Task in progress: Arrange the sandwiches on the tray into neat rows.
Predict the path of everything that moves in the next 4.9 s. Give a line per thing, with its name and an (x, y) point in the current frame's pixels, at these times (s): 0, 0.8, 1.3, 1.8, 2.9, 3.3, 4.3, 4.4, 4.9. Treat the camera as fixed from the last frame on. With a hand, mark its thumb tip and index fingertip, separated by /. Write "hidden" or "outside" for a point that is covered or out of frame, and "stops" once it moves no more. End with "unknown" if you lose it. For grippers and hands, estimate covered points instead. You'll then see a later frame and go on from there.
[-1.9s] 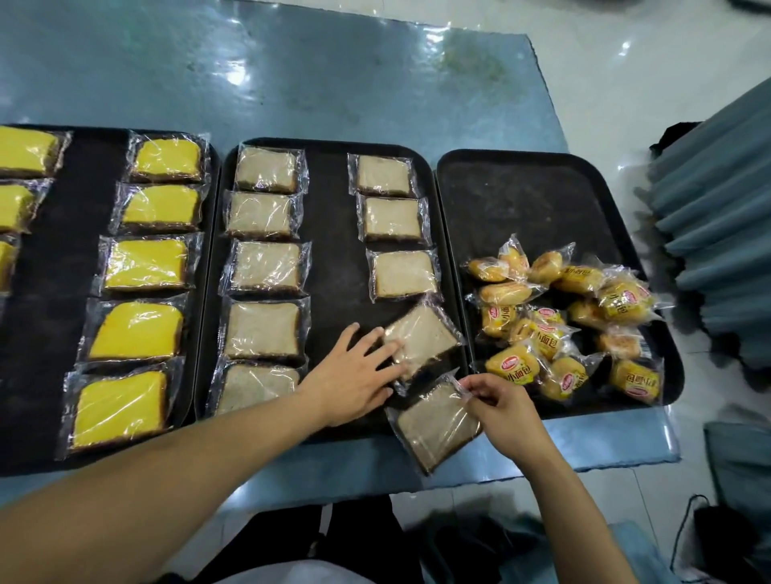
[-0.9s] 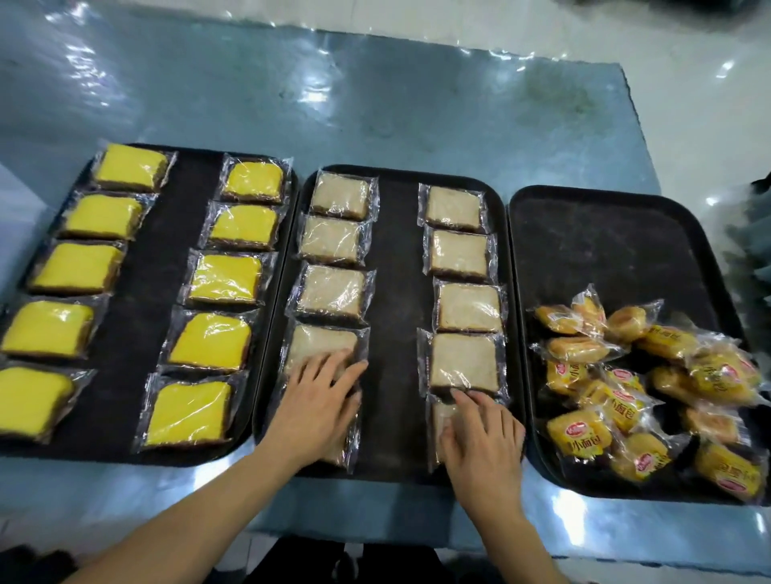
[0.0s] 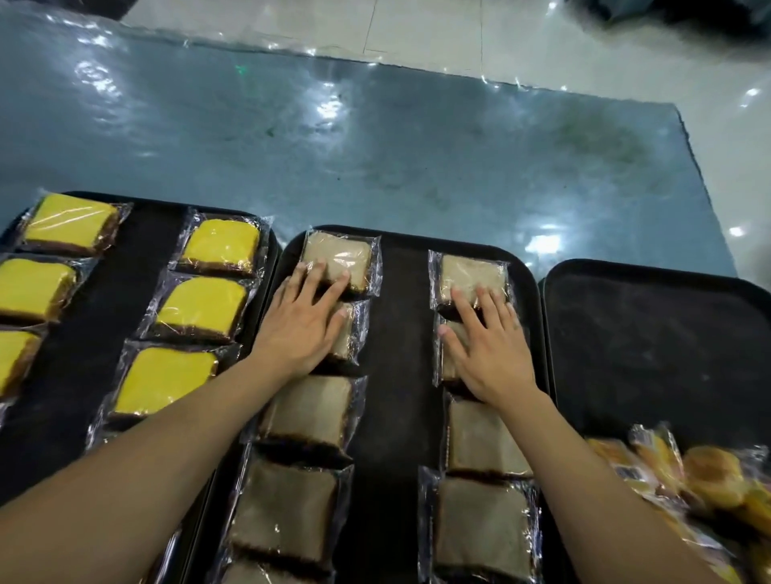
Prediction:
left hand: (345, 307)/(342, 271) (358, 310)/(363, 272) (340, 349)/(343, 310) (336, 362)/(341, 317) (343, 400)/(349, 354) (341, 396)/(346, 350) outside/(306, 515) outside/(305, 514) (322, 473)/(330, 420)
right hand: (447, 325)/(460, 286) (450, 313)/(459, 277) (468, 356)/(479, 324) (461, 365)/(474, 326) (455, 414)/(468, 363) (461, 414)/(478, 366) (442, 580)/(458, 517) (439, 580)/(457, 515) (457, 469)/(474, 419)

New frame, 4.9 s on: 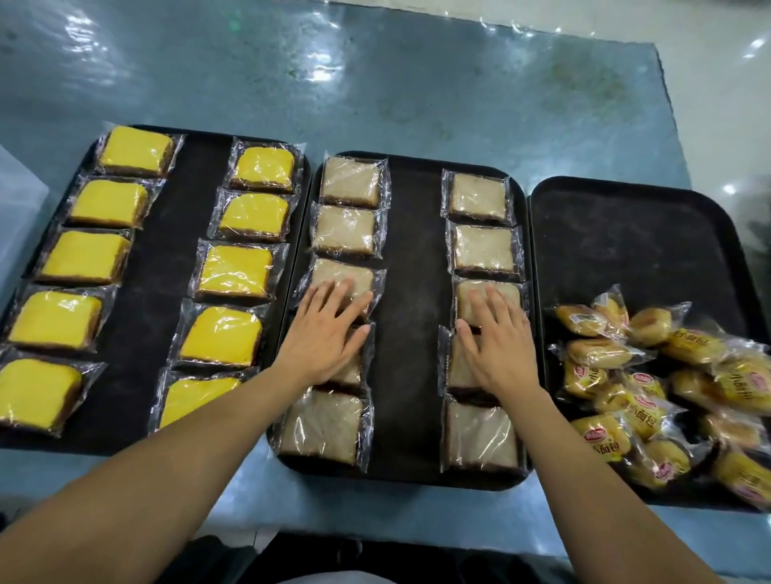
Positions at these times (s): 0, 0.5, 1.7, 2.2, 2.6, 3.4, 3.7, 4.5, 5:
left hand: (363, 325)/(365, 294) (361, 290)/(363, 261) (359, 232)/(357, 202) (363, 274)/(361, 246) (338, 409)/(346, 373) (293, 483)/(307, 445) (292, 477)/(306, 450) (340, 427)/(355, 377) (515, 410)/(532, 376)
right hand: (462, 322)/(474, 292) (475, 289)/(483, 261) (470, 247)/(481, 223) (463, 304)/(473, 271) (464, 397)/(474, 365) (456, 500)/(463, 458) (458, 500)/(462, 462) (464, 421)/(485, 376) (613, 393)/(619, 357)

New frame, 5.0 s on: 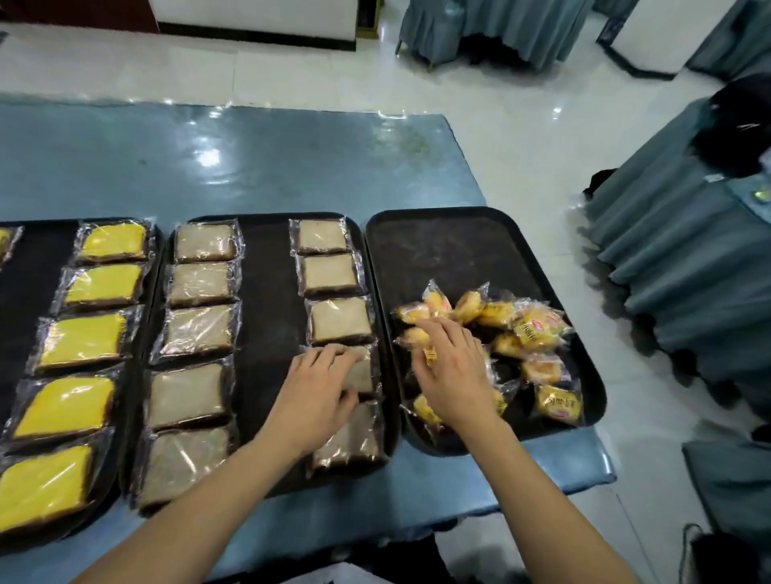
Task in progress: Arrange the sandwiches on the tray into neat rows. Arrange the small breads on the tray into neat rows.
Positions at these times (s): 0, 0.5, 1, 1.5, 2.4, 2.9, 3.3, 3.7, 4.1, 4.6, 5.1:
small yellow wrapped bread: (412, 313) (418, 311) (418, 311) (426, 260) (482, 223) stops
small yellow wrapped bread: (436, 302) (436, 302) (435, 302) (432, 304) (432, 304) (432, 304) (432, 304) (429, 301) (435, 289) (447, 243) (452, 225)
left hand: (352, 389)/(361, 357) (425, 311)/(419, 298) (422, 313)/(417, 298) (408, 248)/(420, 257) (481, 222)/(465, 200) (462, 232)/(461, 220) (424, 299)/(421, 291) (442, 304)/(423, 290) (419, 283)/(415, 259) (445, 255)/(439, 234) (445, 248)/(440, 215)
right hand: (421, 353)/(421, 325) (487, 318)/(480, 303) (454, 283)/(447, 271) (452, 246)/(446, 238) (494, 220)/(495, 208) (494, 234)/(490, 218) (446, 281)/(429, 266) (441, 295)/(432, 284) (447, 287)/(451, 283) (454, 249)/(450, 229) (460, 243)/(458, 211)

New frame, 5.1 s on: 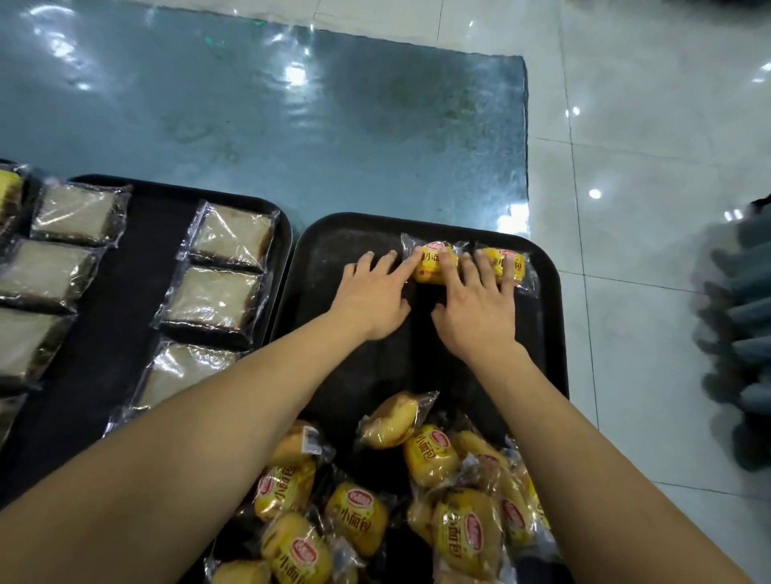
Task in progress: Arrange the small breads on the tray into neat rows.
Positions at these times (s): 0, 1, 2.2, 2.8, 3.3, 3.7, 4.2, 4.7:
small yellow wrapped bread: (393, 420) (391, 374) (368, 340) (352, 277) (359, 249) stops
small yellow wrapped bread: (295, 444) (295, 444) (295, 444) (295, 444) (295, 444) (298, 376) (297, 370) (498, 327)
left hand: (407, 300)/(417, 244) (361, 405)/(381, 366) (359, 414)/(368, 375) (341, 310)/(331, 264) (337, 289)/(333, 234) (272, 428)/(287, 384) (285, 435)/(281, 382) (497, 368)/(491, 322)
right hand: (436, 298)/(448, 243) (416, 371)/(432, 342) (384, 354)/(362, 311) (363, 302)/(364, 263) (351, 304)/(360, 255) (320, 384)/(306, 345) (312, 387)/(327, 336) (500, 359)/(518, 315)

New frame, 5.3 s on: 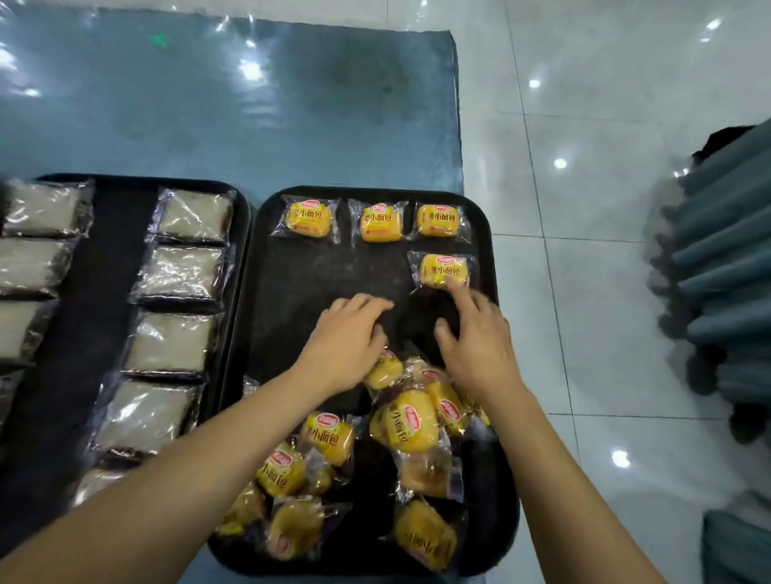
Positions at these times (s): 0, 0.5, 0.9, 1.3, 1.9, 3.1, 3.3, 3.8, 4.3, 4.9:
small yellow wrapped bread: (384, 370) (364, 382) (374, 391) (344, 295) (378, 268) stops
small yellow wrapped bread: (262, 418) (262, 418) (262, 418) (262, 418) (262, 418) (298, 264) stops
small yellow wrapped bread: (281, 467) (281, 467) (281, 467) (281, 467) (281, 467) (281, 467) (281, 467) (281, 467) (251, 425) (295, 320)
left hand: (384, 326)/(392, 295) (351, 401)/(328, 348) (367, 403)/(356, 380) (336, 314)/(325, 301) (316, 308)/(328, 279) (281, 289)/(275, 260) (286, 307)/(278, 261) (243, 398)/(251, 357) (213, 454)/(229, 415) (271, 354)/(269, 323)
right hand: (441, 318)/(449, 279) (384, 361)/(390, 325) (365, 360)/(386, 320) (350, 329)/(350, 295) (383, 303)/(383, 262) (297, 297)/(309, 254) (304, 307)/(310, 259) (293, 384)/(299, 358) (267, 433)/(272, 384) (302, 348)/(306, 303)

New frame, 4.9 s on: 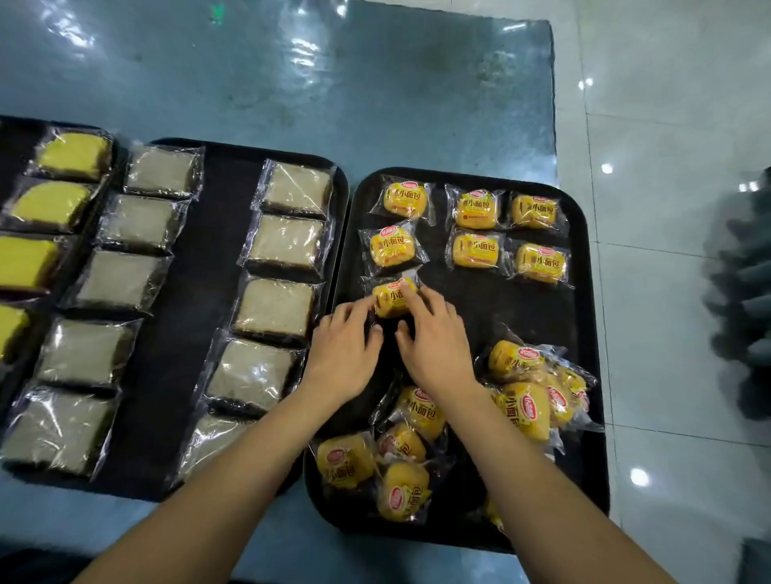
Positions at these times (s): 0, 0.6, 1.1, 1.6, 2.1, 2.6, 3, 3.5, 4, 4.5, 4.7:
small yellow wrapped bread: (516, 360) (516, 360) (526, 367) (522, 351) (477, 303) (486, 309) stops
small yellow wrapped bread: (571, 387) (571, 387) (571, 387) (571, 387) (571, 387) (572, 390) (559, 398) (552, 368) (541, 309) (546, 316) (546, 316)
small yellow wrapped bread: (524, 409) (524, 409) (524, 409) (524, 409) (524, 409) (527, 397) (496, 419) (487, 402) (473, 390) stops
left hand: (377, 326)/(372, 296) (385, 312)/(381, 273) (497, 373)/(522, 346) (496, 378)/(507, 334) (463, 348)/(469, 298) (538, 380)/(546, 351) (512, 415)/(527, 390) (508, 394)/(517, 364) (461, 318)/(485, 287) (474, 389)/(488, 346) (437, 389)/(503, 376)
right hand: (403, 323)/(409, 281) (422, 323)/(430, 285) (517, 381)/(545, 355) (512, 368)/(529, 339) (472, 328)/(482, 286) (589, 397)/(595, 375) (567, 407)/(562, 363) (546, 383)/(565, 345) (550, 332)/(552, 297) (524, 374)/(525, 354) (554, 407)/(559, 383)

